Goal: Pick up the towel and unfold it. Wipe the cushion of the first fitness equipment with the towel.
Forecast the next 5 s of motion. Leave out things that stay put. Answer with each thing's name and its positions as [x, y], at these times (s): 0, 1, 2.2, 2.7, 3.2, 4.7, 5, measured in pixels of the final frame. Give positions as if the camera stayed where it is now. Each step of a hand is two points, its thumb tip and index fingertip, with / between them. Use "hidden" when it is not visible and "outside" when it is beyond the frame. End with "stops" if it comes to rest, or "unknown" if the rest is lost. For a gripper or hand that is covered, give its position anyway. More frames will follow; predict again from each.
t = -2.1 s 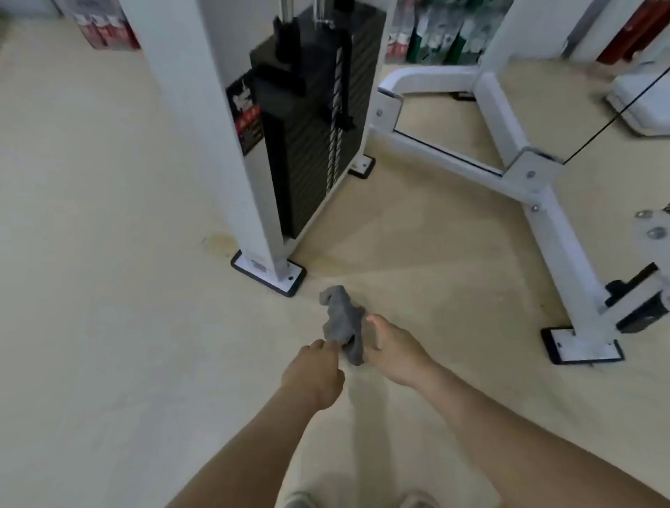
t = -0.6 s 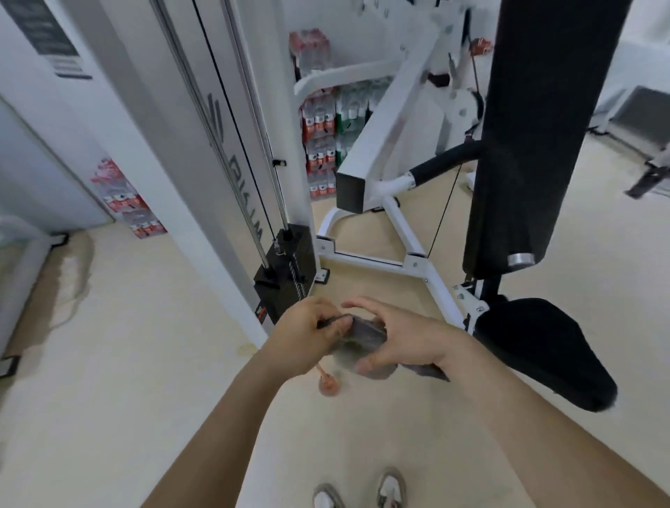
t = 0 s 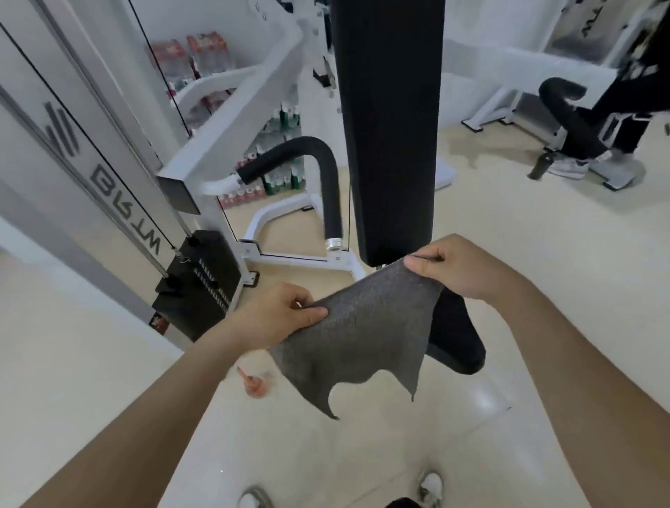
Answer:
gray towel: [361, 335] [459, 304] [440, 325] [426, 296] [415, 302] [414, 284] [412, 289]
left hand: [324, 307]/[317, 321] [429, 322]/[444, 317] [445, 315]/[437, 304] [425, 283]/[425, 277] [421, 296]/[417, 289] [412, 281]/[406, 287] [412, 290]/[408, 280]
right hand: [403, 255]/[414, 278] [500, 293]/[498, 299] [448, 317]/[454, 304] [427, 284]/[430, 276] [415, 299]/[411, 286] [413, 275]/[418, 274] [411, 280]/[411, 281]

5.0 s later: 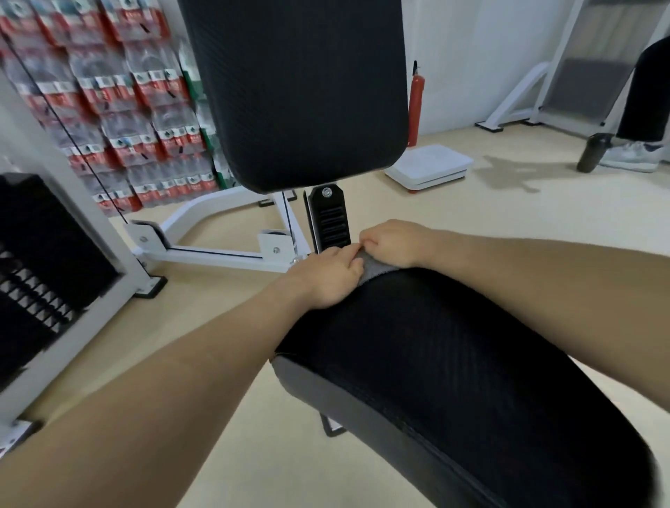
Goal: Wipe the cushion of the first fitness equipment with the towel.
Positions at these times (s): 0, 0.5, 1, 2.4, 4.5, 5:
gray towel: [368, 264] [342, 343] [351, 333] outside [452, 271] [428, 332]
left hand: [361, 257]/[360, 243] [368, 401]/[349, 318] [350, 353]/[362, 314] outside [490, 240]/[477, 263] [505, 330]/[479, 297]
right hand: [364, 240]/[370, 250] [340, 353]/[321, 307] [350, 335]/[334, 301] outside [471, 257]/[468, 271] [498, 338]/[514, 295]

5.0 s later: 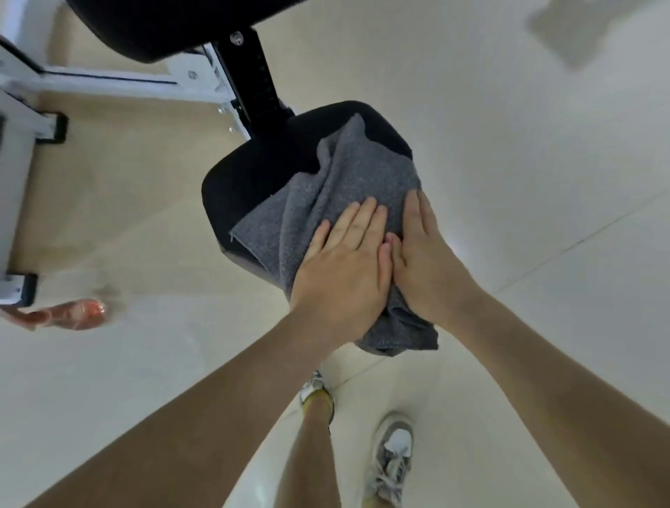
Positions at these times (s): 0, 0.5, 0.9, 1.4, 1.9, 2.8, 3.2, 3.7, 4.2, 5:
gray towel: [340, 230] [333, 159] [338, 141] [257, 182] [270, 167] [259, 206] [341, 264] [356, 267] [317, 168] [358, 140]
left hand: [386, 241]/[381, 200] [365, 128]/[372, 105] [352, 88]/[344, 117] [215, 174]/[220, 173] [307, 115]/[302, 116] [246, 225]/[206, 223] [362, 291]/[313, 282] [387, 307]/[353, 269] [342, 148]/[327, 118] [389, 115]/[374, 132]
right hand: [388, 233]/[412, 189] [378, 126]/[390, 133] [375, 108]/[372, 116] [205, 144]/[229, 171] [314, 101]/[338, 126] [233, 207]/[220, 178] [348, 274]/[329, 230] [371, 254]/[381, 202] [340, 124]/[353, 99] [387, 133]/[384, 138]

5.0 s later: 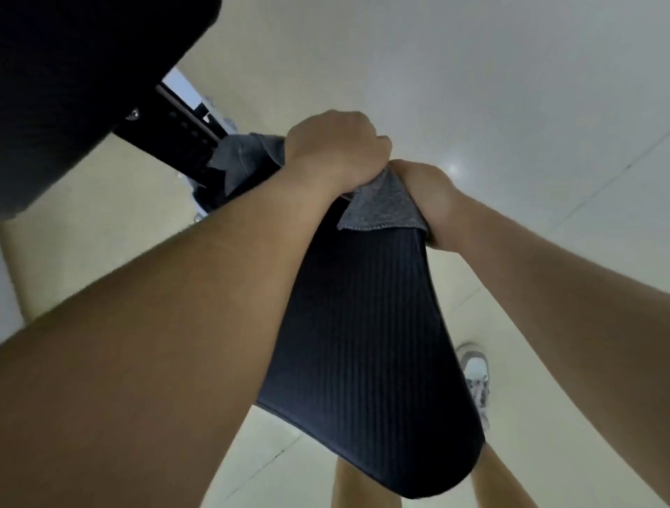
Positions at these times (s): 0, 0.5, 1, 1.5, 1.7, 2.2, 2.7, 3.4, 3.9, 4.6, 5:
gray towel: [340, 180] [417, 251] [466, 440] [440, 454] [411, 415] [348, 389] [253, 333] [269, 243] [309, 205] [388, 260] [421, 369]
left hand: [374, 134]/[359, 153] [473, 250]/[449, 271] [529, 488]/[513, 440] [427, 506]/[395, 442] [410, 500]/[357, 413] [363, 453]/[299, 432] [225, 338]/[210, 326] [240, 249]/[195, 221] [294, 164]/[274, 128] [427, 200]/[424, 202] [486, 356]/[449, 338]
right hand: [377, 166]/[375, 184] [432, 284]/[409, 276] outside outside/[486, 487] [420, 495]/[429, 411] [358, 483]/[333, 404] [185, 370]/[166, 336] [250, 222]/[256, 164] [302, 148]/[315, 124] [428, 235]/[407, 234] [474, 367]/[436, 362]

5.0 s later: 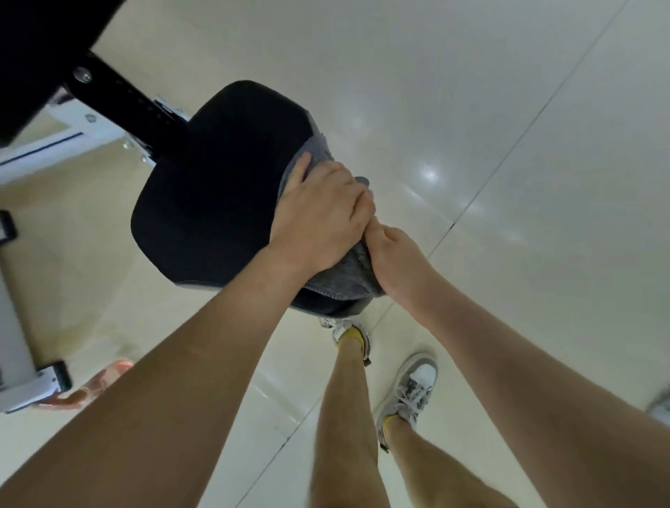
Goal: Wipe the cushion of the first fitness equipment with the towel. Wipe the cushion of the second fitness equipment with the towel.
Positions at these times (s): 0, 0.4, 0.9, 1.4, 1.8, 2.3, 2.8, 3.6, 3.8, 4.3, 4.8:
gray towel: [333, 230] [387, 298] [616, 372] outside outside outside outside outside outside outside outside
left hand: [363, 189]/[353, 207] [412, 307]/[417, 295] [556, 302]/[583, 321] outside outside outside outside unknown
right hand: [368, 213]/[354, 235] [405, 314]/[397, 328] outside/[669, 343] outside outside outside outside outside outside outside outside

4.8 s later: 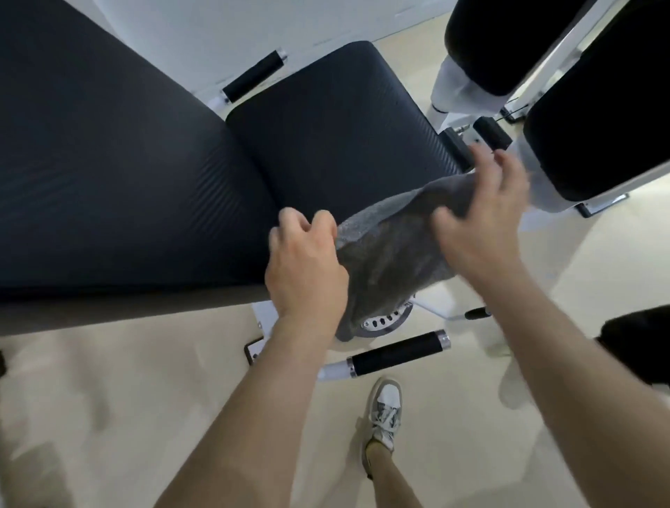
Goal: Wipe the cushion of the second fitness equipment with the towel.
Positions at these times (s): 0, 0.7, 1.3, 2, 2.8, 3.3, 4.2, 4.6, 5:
gray towel: [396, 249] [382, 235] [346, 155] [306, 97] [410, 218] [403, 195] [342, 87] [333, 88] [324, 85]
left hand: [308, 259]/[327, 241] [360, 260]/[345, 232] [330, 163]/[310, 144] [286, 86]/[276, 80] [424, 250]/[395, 227] [408, 183]/[395, 155] [346, 50]/[337, 44] [330, 43]/[334, 67] [295, 60]/[302, 86]
right hand: [444, 211]/[461, 157] [372, 245]/[382, 213] [337, 147]/[337, 119] [296, 67]/[307, 77] [435, 238]/[427, 204] [421, 180]/[434, 148] [357, 45]/[362, 31] [345, 40]/[350, 54] [317, 55]/[326, 65]

